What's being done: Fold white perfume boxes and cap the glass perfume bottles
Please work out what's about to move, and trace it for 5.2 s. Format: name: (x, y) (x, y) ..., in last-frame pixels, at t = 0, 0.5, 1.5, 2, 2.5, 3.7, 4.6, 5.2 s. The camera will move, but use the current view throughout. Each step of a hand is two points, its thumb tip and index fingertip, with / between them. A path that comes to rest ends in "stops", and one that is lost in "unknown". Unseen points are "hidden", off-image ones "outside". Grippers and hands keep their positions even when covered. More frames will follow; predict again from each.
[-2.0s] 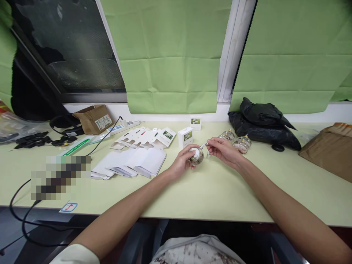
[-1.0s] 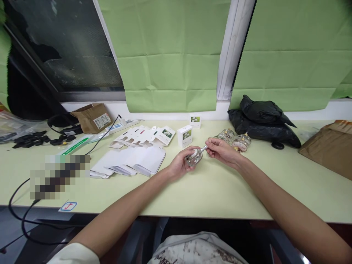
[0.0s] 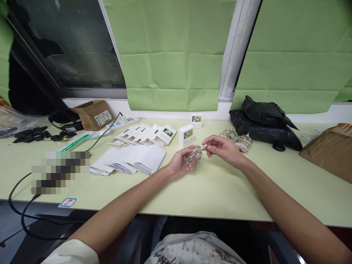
round glass perfume bottle: (194, 156) (193, 156) (194, 156) (194, 156) (194, 157) (196, 157) (198, 153) (199, 152)

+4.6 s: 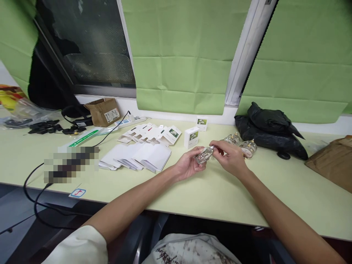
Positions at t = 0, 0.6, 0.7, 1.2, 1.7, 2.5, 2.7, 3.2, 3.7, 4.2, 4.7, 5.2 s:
round glass perfume bottle: (204, 155) (205, 153) (205, 154) (199, 152) stops
silver spray pump with dip tube: (212, 149) (212, 146) (218, 142) (221, 142) (216, 149) (215, 149) (215, 149) (215, 150) (214, 150) (214, 149) (214, 150) (218, 149)
left hand: (205, 151)/(206, 151) (205, 149)/(206, 149) (204, 149)/(205, 149) (202, 149)/(200, 143) (200, 151)/(198, 145) stops
right hand: (215, 149)/(209, 148) (217, 146)/(211, 146) (226, 141)/(219, 140) (222, 145)/(217, 142) (218, 150)/(212, 150) (219, 150)/(213, 151) (218, 150)/(212, 149) (219, 150)/(213, 151) (217, 150)/(210, 147) (215, 151)/(212, 152) (215, 151)/(212, 151) (220, 150)/(216, 150)

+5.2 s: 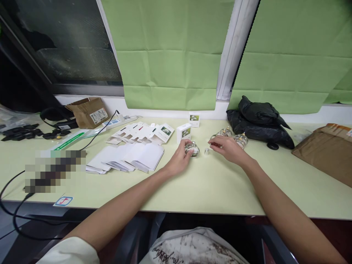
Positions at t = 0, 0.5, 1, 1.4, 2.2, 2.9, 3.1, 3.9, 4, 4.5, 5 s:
round glass perfume bottle: (192, 149) (191, 148) (191, 147) (194, 149) (212, 141) (213, 147) stops
silver spray pump with dip tube: (210, 144) (212, 150) (210, 153) stops
left hand: (194, 149)/(192, 144) (193, 149)/(191, 142) (192, 148)/(191, 141) (196, 150)/(197, 143) (196, 149)/(193, 140) (194, 147)/(193, 141) (194, 148)/(194, 141) (185, 142)/(185, 135) (183, 141)/(181, 133) (183, 142)/(174, 130) (182, 140)/(181, 139)
right hand: (212, 146)/(208, 146) (216, 151)/(212, 152) (212, 156)/(213, 156) (208, 144)/(207, 144) (217, 135)/(216, 135) (215, 140)/(216, 142) (215, 139)/(216, 141) (210, 154)/(213, 154) (212, 155)/(214, 154) (202, 154)/(205, 157) (204, 149)/(204, 152)

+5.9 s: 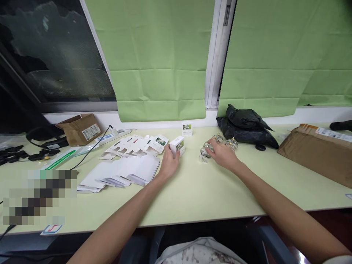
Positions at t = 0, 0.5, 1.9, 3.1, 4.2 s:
round glass perfume bottle: (207, 151) (215, 157) (225, 152) stops
white perfume box with green picture: (177, 146) (177, 147) (178, 146) (177, 146) (188, 152)
left hand: (178, 151)/(174, 147) (178, 151)/(174, 148) (177, 151)/(174, 147) (178, 151)/(175, 147) (197, 163)/(188, 145)
right hand: (208, 147)/(209, 144) (217, 151)/(218, 151) (209, 161)/(202, 155) (220, 168)/(217, 157) (195, 150)/(194, 148)

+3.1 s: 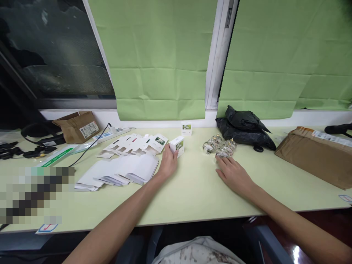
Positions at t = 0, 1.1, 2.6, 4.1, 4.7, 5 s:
white perfume box with green picture: (177, 146) (188, 152) (188, 155) (181, 181) (175, 150) (182, 144)
left hand: (177, 150)/(174, 147) (196, 163)/(187, 145) (190, 164)/(190, 146) (181, 196)/(180, 175) (179, 150)/(177, 143) (178, 136)/(183, 140)
right hand: (219, 168)/(216, 157) (194, 150)/(193, 148) (197, 155)/(198, 155) (214, 176)/(219, 178) (219, 162)/(220, 166) (192, 159)/(194, 149)

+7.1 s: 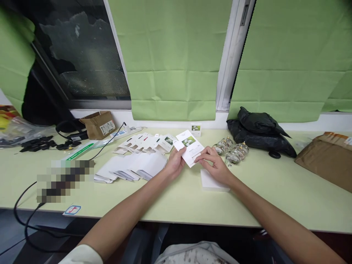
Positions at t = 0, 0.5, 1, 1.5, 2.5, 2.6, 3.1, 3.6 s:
white perfume box with green picture: (190, 147) (196, 151) (200, 149) (174, 142) (179, 139) (177, 142) stops
plain white inner box insert: (214, 181) (214, 181) (214, 181) (214, 181) (214, 181) (214, 181) (220, 186) (220, 189)
left hand: (188, 147)/(187, 143) (193, 150)/(194, 147) (196, 153)/(190, 142) (175, 141)/(175, 138) (185, 148)/(185, 143) (199, 160)/(198, 153) (215, 198)/(219, 179) (211, 202)/(220, 188)
right hand: (201, 159)/(196, 162) (205, 150)/(207, 156) (206, 149)/(207, 152) (206, 153)/(205, 154) (210, 153)/(209, 157) (213, 153)/(214, 159) (229, 171)/(225, 171) (225, 180)/(220, 181)

